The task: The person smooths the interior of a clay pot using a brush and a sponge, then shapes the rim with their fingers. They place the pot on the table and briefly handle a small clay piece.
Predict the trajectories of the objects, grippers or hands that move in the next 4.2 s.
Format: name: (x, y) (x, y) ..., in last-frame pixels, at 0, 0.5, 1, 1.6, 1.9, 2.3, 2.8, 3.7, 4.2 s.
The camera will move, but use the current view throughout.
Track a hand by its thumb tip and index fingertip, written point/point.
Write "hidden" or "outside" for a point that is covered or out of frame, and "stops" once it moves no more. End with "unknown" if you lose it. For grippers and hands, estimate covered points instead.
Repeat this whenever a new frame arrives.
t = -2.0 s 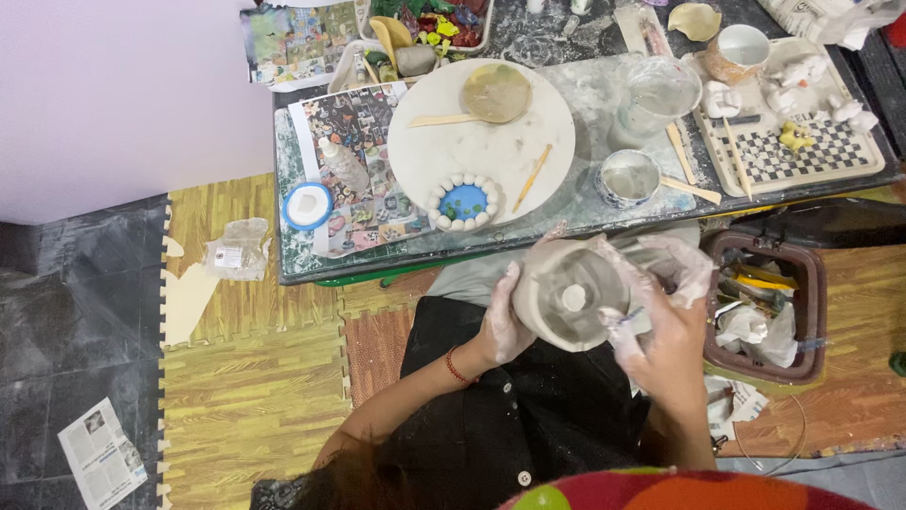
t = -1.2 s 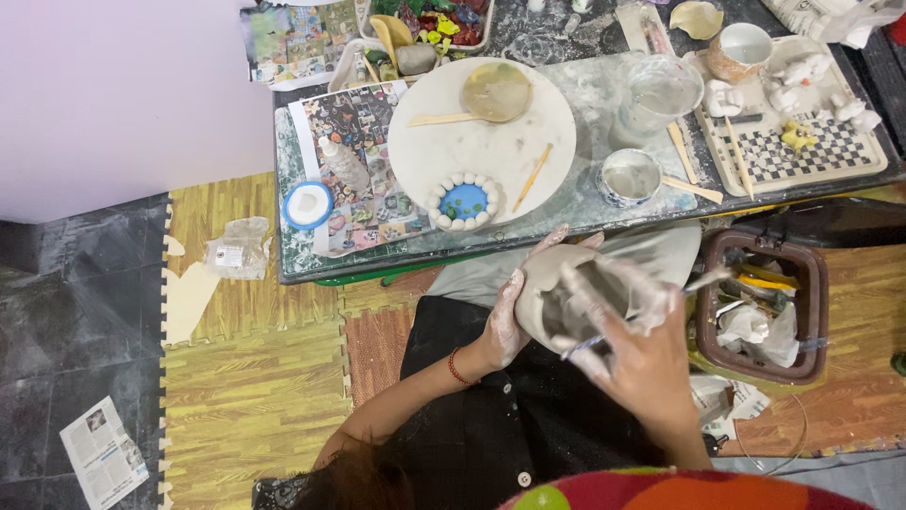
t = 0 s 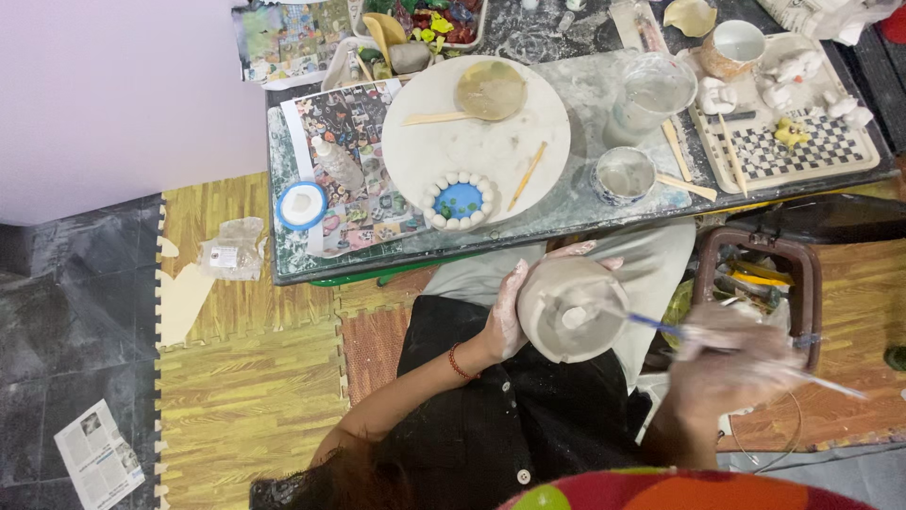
grey clay pot: (572, 307) (571, 308) (559, 297) (548, 286) (547, 285) (548, 282) (550, 260) (483, 128) (411, 134)
blue-handled paintbrush: (715, 346) (713, 329) (705, 303) (630, 384) (649, 381) (671, 376) (707, 359) (794, 78) (724, 61)
left hand: (517, 263)/(570, 257) (517, 265)/(570, 258) (502, 258)/(554, 247) (492, 255)/(532, 232) (488, 258)/(530, 234) (488, 251)/(531, 234) (492, 239)/(550, 223) (457, 147)/(473, 104) (353, 143)/(387, 100)
right hand: (733, 348)/(751, 318) (735, 351)/(760, 320) (753, 322)/(768, 305) (632, 378)/(632, 367) (660, 375)/(665, 363) (689, 362)/(698, 349) (718, 349)/(734, 338) (800, 82)/(794, 87) (708, 62)/(716, 65)

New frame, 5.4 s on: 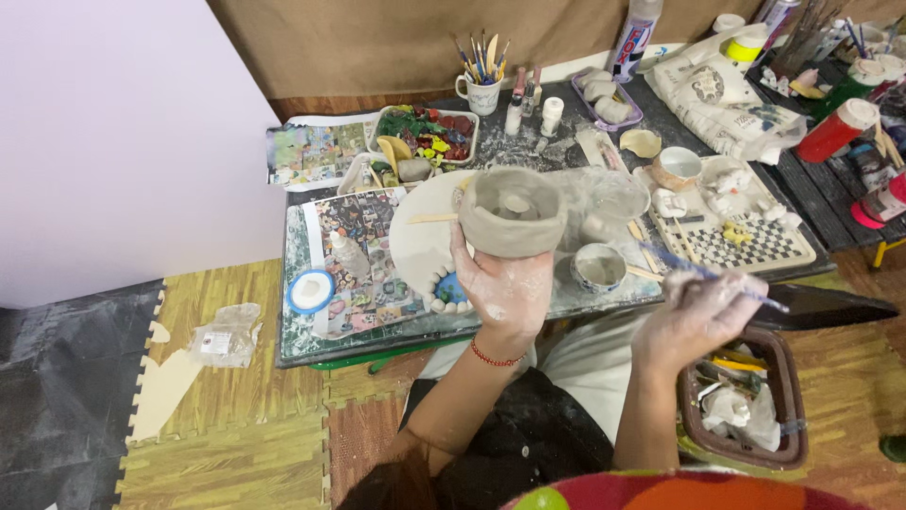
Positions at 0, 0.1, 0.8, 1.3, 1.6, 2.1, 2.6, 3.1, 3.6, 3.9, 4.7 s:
grey clay pot: (512, 213) (509, 212) (402, 204) (397, 199) (411, 204) (434, 223) (462, 245) (431, 247) (439, 229) (456, 222) (447, 236)
blue-handled paintbrush: (701, 272) (670, 285) (457, 250) (448, 264) stops
round yellow sponge: (464, 190) (464, 190) (464, 190) (461, 178) (487, 188) (492, 241) (439, 254) (454, 269) (434, 280) (378, 294) (442, 290)
left hand: (455, 225)/(482, 184) (453, 225)/(482, 184) (349, 231)/(366, 185) (347, 223)/(365, 179) (357, 227)/(378, 185) (387, 265)/(380, 217) (464, 294)/(470, 238) (405, 290)/(367, 229) (375, 246)/(401, 198) (428, 265)/(419, 222) (385, 242)/(420, 200)
right hand: (735, 281)/(720, 279) (701, 287)/(692, 287) (493, 247)/(488, 221) (476, 204)/(494, 177) (532, 201)/(535, 178) (564, 242)/(576, 218) (529, 263)/(516, 248) (554, 279)/(538, 259) (568, 286)/(581, 238) (508, 326)/(490, 301) (556, 311)/(543, 277)

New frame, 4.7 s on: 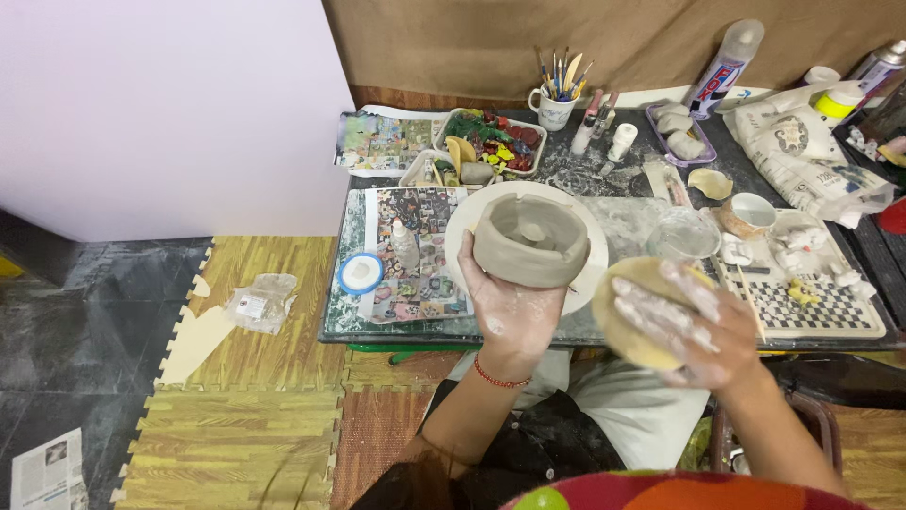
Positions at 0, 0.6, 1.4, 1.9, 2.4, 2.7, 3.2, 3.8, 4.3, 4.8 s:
grey clay pot: (531, 241) (515, 243) (528, 247) (512, 245) (529, 236) (508, 239) (509, 247) (544, 258) (517, 251) (521, 255)
round yellow sponge: (651, 312) (605, 296) (580, 308) (610, 333) (576, 320) (635, 287) (539, 328) (558, 334) (609, 296) (543, 334)
left hand: (467, 237)/(509, 201) (441, 248)/(483, 204) (460, 254)/(499, 215) (451, 264)/(471, 213) (456, 251)/(503, 213) (434, 252)/(482, 203) (461, 287)/(482, 227) (480, 266)/(503, 216) (453, 238)/(481, 207) (459, 270)/(475, 217)
right hand: (633, 336)/(631, 300) (611, 322)/(600, 292) (600, 311)/(575, 304) (604, 329)/(590, 329) (597, 345)/(587, 329) (642, 294)/(622, 287) (559, 356)/(545, 335) (588, 360)/(566, 346) (609, 336)/(600, 299) (568, 358)/(543, 341)

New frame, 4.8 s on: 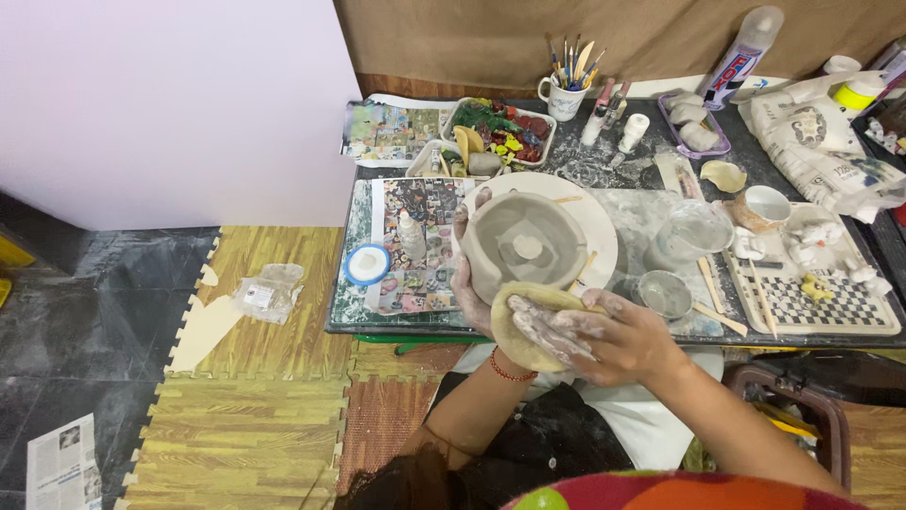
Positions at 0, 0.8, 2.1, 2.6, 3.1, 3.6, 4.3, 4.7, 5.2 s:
grey clay pot: (524, 246) (492, 256) (520, 250) (504, 262) (540, 247) (635, 266) (607, 250) (591, 272) (554, 262)
round yellow sponge: (545, 326) (650, 273) (592, 288) (575, 317) (679, 372) (763, 216) (656, 125) (665, 142) (625, 260)
left hand: (461, 262)/(477, 207) (450, 306)/(423, 251) (457, 260)/(474, 204) (442, 277)/(455, 209) (459, 258)/(493, 192) (526, 264)/(573, 187) (545, 263)/(574, 218) (519, 239)/(568, 190) (489, 246)/(512, 189)
right hand: (570, 350)/(546, 333) (639, 306)/(644, 256) (586, 319)/(608, 257) (562, 355)/(580, 306) (695, 417)/(721, 347) (801, 263)/(770, 201) (713, 135)/(650, 107) (724, 156)/(688, 115) (636, 283)/(634, 247)

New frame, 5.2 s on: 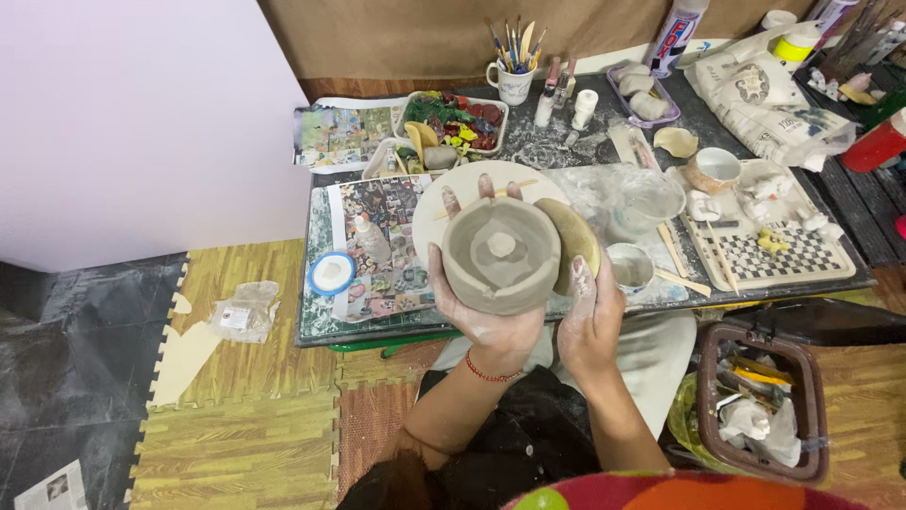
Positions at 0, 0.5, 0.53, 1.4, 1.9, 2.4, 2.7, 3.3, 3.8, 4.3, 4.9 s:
grey clay pot: (500, 255) (485, 257) (483, 257) (492, 242) (466, 256) (473, 238) (506, 249) (483, 238) (517, 250) (499, 241) (494, 248)
round yellow sponge: (571, 245) (572, 279) (572, 280) (632, 264) (546, 293) (510, 349) (587, 271) (492, 334) (597, 262) (640, 263) (571, 291)
left hand: (433, 246)/(452, 187) (415, 260)/(428, 199) (414, 259)/(427, 196) (414, 218)/(489, 174) (412, 281)/(408, 217) (399, 241)/(426, 188) (437, 233)/(472, 177) (419, 236)/(429, 189) (448, 219)/(521, 182) (433, 221)/(491, 179) (435, 248)/(449, 197)
right hand: (582, 267)/(578, 231) (589, 304)/(581, 257) (588, 306)/(580, 260) (657, 297)/(652, 249) (559, 328)/(555, 291) (533, 393)/(510, 337) (596, 311)/(598, 276) (506, 372)/(496, 328) (596, 288)/(622, 246) (665, 266)/(641, 223) (567, 302)/(569, 261)

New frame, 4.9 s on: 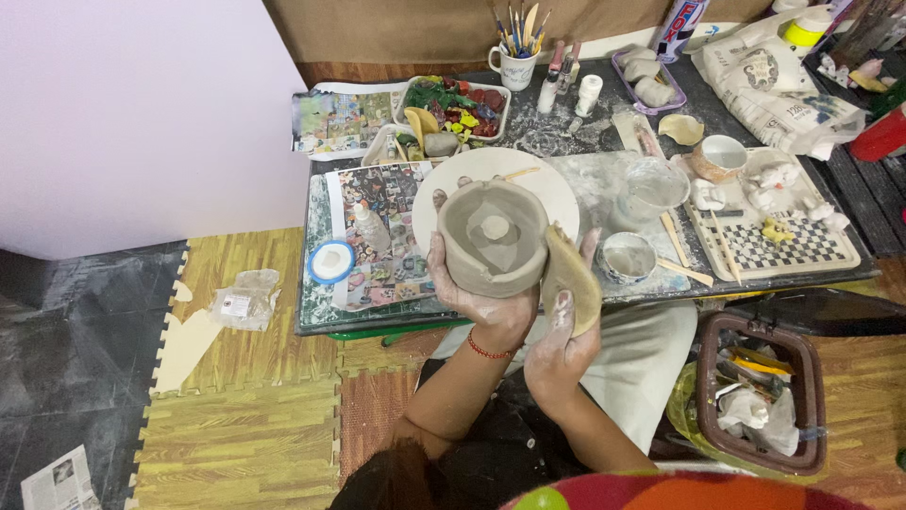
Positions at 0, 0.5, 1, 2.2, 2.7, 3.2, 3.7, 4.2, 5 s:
grey clay pot: (493, 238) (498, 232) (486, 231) (492, 237) (480, 234) (479, 242) (480, 217) (499, 232) (504, 228)
round yellow sponge: (571, 280) (567, 315) (521, 315) (547, 308) (603, 286) (549, 302) (565, 341) (558, 268) (618, 330)
left hand: (434, 239)/(448, 188) (429, 219)/(480, 178) (422, 219)/(476, 175) (426, 227)/(471, 182) (413, 222)/(460, 176) (420, 251)/(422, 194) (414, 200)/(473, 161) (437, 214)/(492, 170) (425, 216)/(479, 174)
right hand: (566, 292)/(568, 251) (561, 339)/(557, 285) (525, 332)/(521, 290) (542, 326)/(550, 282) (596, 296)/(598, 257) (542, 313)/(554, 267) (579, 352)/(568, 309) (558, 291)/(573, 240) (607, 371)/(636, 303)

